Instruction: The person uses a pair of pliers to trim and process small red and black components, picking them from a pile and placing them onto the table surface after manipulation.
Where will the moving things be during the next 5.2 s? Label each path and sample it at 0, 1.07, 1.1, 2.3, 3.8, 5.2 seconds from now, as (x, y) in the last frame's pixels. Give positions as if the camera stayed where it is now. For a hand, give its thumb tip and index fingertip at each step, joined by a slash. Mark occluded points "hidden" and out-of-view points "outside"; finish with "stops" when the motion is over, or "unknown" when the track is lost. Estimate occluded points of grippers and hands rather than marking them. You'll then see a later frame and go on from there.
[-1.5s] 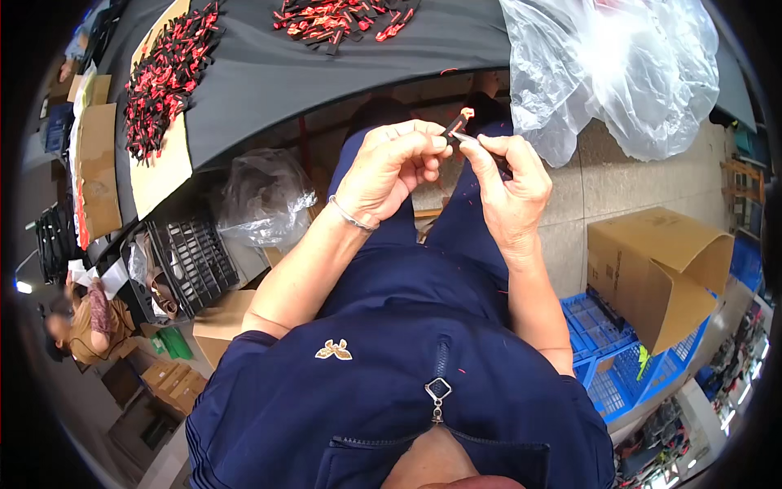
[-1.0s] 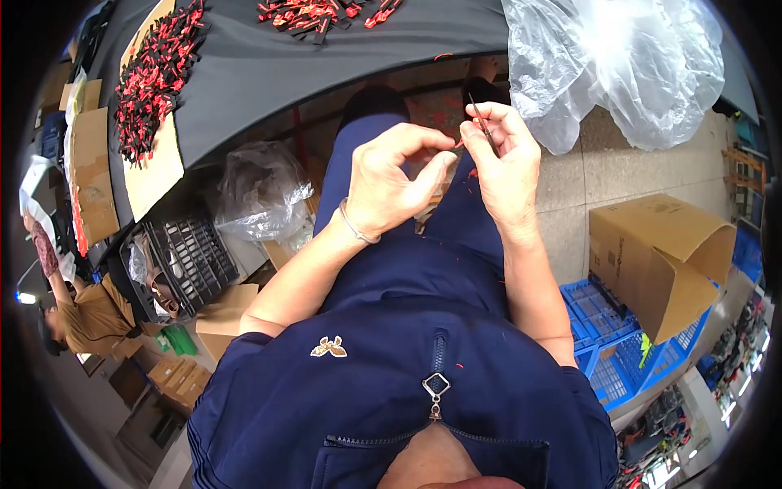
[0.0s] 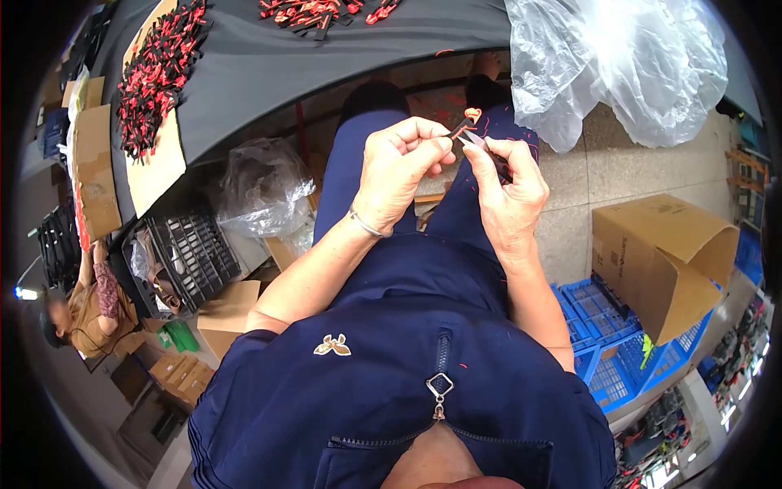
small dark thread snips: (489, 154) (481, 132) (478, 130) (494, 135) (494, 146) (478, 168)
red and black zipper pull: hidden hidden hidden (454, 100) (468, 123) (458, 138)
left hand: (447, 142)/(449, 141) (264, 52)/(275, 39) (288, 47)/(291, 37) (425, 120)/(430, 113) (443, 134)/(452, 133) (438, 158)/(445, 158)
right hand: (470, 150)/(488, 147) (471, 133)/(478, 128) (470, 131)/(478, 128) (471, 133)/(493, 120) (476, 144)/(494, 136) (465, 167)/(484, 159)

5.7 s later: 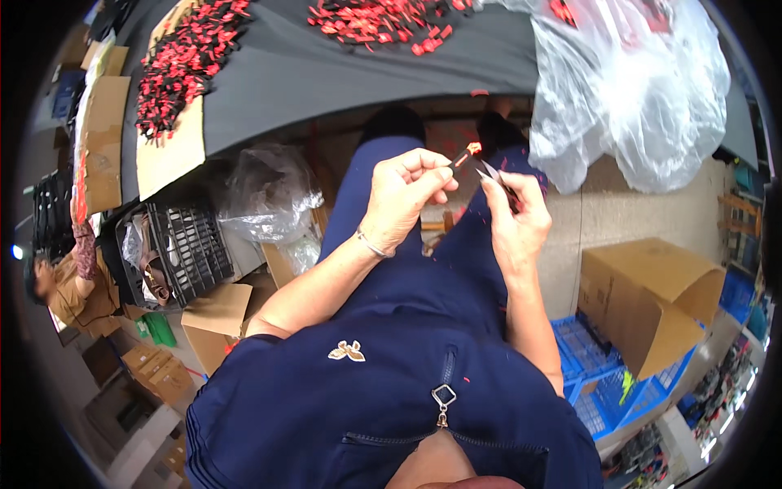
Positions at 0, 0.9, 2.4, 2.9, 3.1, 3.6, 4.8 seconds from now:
small dark thread snips: (501, 186) (500, 170) (516, 177) (516, 167) (512, 175) (510, 178) (508, 181)
red and black zipper pull: hidden hidden (500, 150) (492, 172) (487, 173) (484, 180) (419, 108)
left hand: (442, 166)/(446, 162) (358, 48)/(354, 37) (478, 155)/(481, 157) (476, 175)/(479, 170) (475, 184)/(477, 173) (475, 185)/(476, 185) (387, 122)/(393, 111)
right hand: (489, 184)/(499, 181) (490, 169)/(496, 164) (497, 169)/(516, 167) (499, 165)/(510, 153) (491, 169)/(503, 151) (489, 174)/(507, 151) (490, 178)/(500, 174)

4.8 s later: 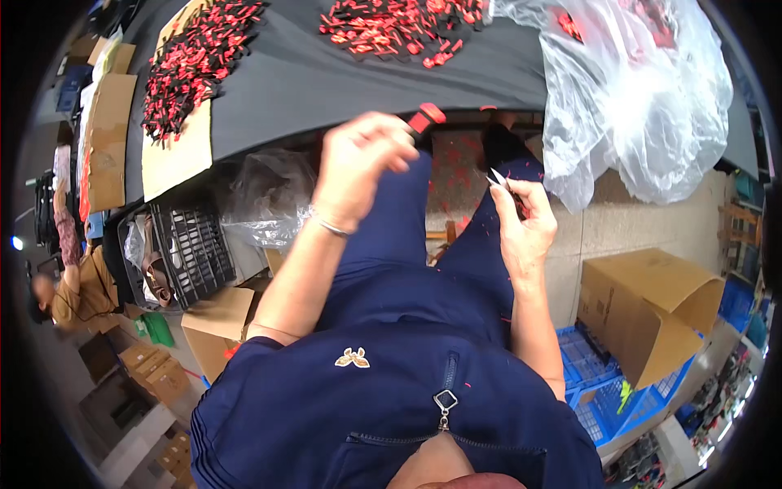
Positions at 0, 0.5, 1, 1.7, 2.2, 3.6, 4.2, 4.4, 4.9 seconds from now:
small dark thread snips: (510, 193) (506, 185) (511, 188) (503, 137) (484, 194) (506, 223) (502, 224) (507, 197) (494, 196)
red and black zipper pull: hidden hidden (407, 45) (460, 134) (454, 204) (473, 193) (480, 201) (480, 204) (467, 205)
left hand: (391, 135)/(396, 123) (409, 59)/(422, 46) (403, 38)/(398, 30) (437, 123)/(443, 122) (439, 208)/(444, 206) (452, 204)/(461, 204) (461, 208)/(467, 208) (462, 217)/(467, 212) (459, 211)/(463, 215)
right hand: (493, 189)/(502, 186) (493, 183)/(501, 176) (498, 186)/(506, 182) (479, 149)/(481, 144) (465, 193)/(467, 196) (490, 220)/(503, 210) (488, 214)/(501, 212) (494, 206)/(504, 194) (475, 200)/(489, 178)

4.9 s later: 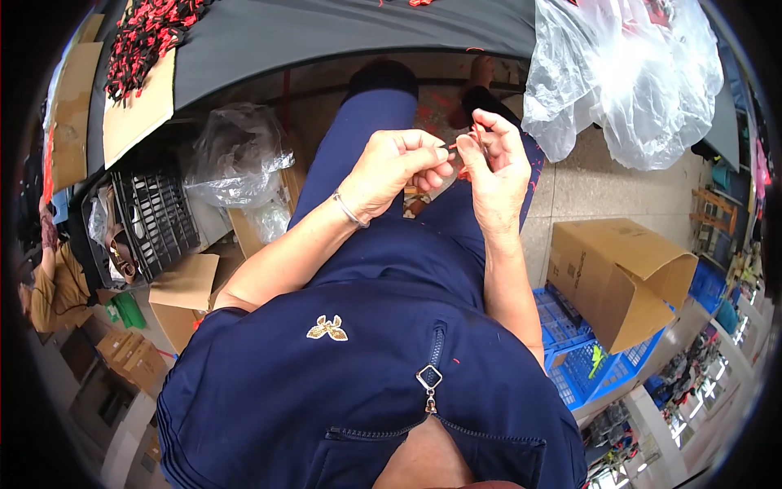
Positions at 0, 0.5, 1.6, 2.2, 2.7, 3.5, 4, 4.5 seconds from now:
small dark thread snips: (480, 139) (478, 161) (483, 138) (499, 127) (492, 134) (496, 155) (491, 147) (503, 127)
red and black zipper pull: (452, 147) (461, 134) hidden hidden hidden hidden hidden hidden
red and black zipper pull: hidden hidden hidden (442, 56) (471, 112) (468, 116) (471, 124) (478, 129)
left hand: (443, 152)/(447, 158) (442, 148)/(450, 149) outside (415, 67)/(423, 64) (452, 123)/(455, 118) (449, 127)/(454, 123) (454, 132)/(457, 128) (459, 140)/(463, 136)
right hand: (460, 142)/(476, 121) (464, 157)/(478, 155) (468, 133)/(476, 127) (475, 122)/(491, 110) (477, 138)/(500, 131) (476, 151)/(490, 145) (479, 146)/(498, 142) (495, 135)/(497, 133)

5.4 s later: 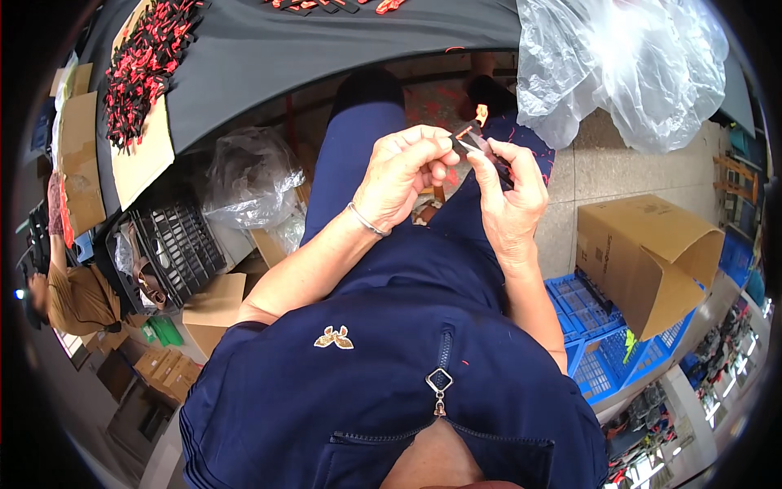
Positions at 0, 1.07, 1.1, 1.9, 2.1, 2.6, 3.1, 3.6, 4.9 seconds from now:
small dark thread snips: (490, 156) (513, 123) (513, 121) (493, 130) (493, 132) (501, 111) (501, 114) (488, 121) (499, 125)
red and black zipper pull: (472, 126) (272, 33) (223, 25) hidden hidden hidden hidden hidden hidden
red and black zipper pull: hidden hidden hidden hidden (294, 6) (405, 31) (480, 94) (476, 100) (467, 130)
left hand: (442, 142)/(450, 144) (288, 85)/(300, 69) (240, 74)/(255, 50) (292, 15)/(285, 5) (292, 13)/(286, 5) (378, 48)/(385, 40) (454, 111)/(456, 103) (455, 118)/(457, 112) (455, 137)/(456, 133)
right hand: (473, 155)/(491, 147) (487, 117)/(486, 119) (488, 116)/(486, 118) (475, 124)/(475, 125) (476, 126)/(475, 127) (472, 112)/(503, 83) (489, 119)/(514, 108) (489, 131)/(491, 117) (475, 122)/(484, 108)

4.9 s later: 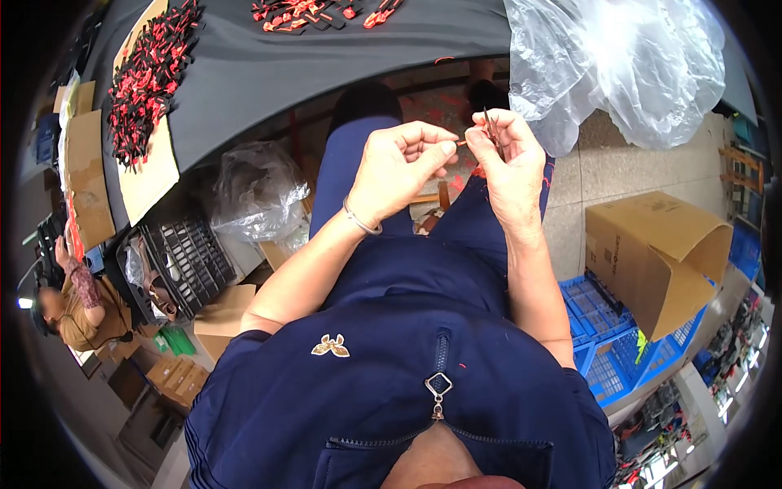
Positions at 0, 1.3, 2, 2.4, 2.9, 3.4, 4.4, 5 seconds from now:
small dark thread snips: (494, 134) (495, 143) (486, 146) (488, 149) (481, 148) (479, 160) (485, 158) (493, 162)
red and black zipper pull: hidden hidden (277, 35) (277, 36) (398, 95) (444, 123) (457, 137) (461, 147)
left hand: (450, 149)/(451, 145) (196, 64)/(212, 40) (281, 48)/(268, 46) (277, 54)/(267, 59) (375, 124)/(383, 114) (419, 149)/(429, 142) (429, 152)/(434, 156) (444, 159)/(452, 158)
right hand: (469, 133)/(478, 118) (483, 142)/(488, 134) (474, 146)/(480, 139) (476, 147)/(482, 141) (454, 147)/(472, 132) (464, 160)/(480, 151) (467, 161)/(489, 150) (472, 163)/(483, 153)

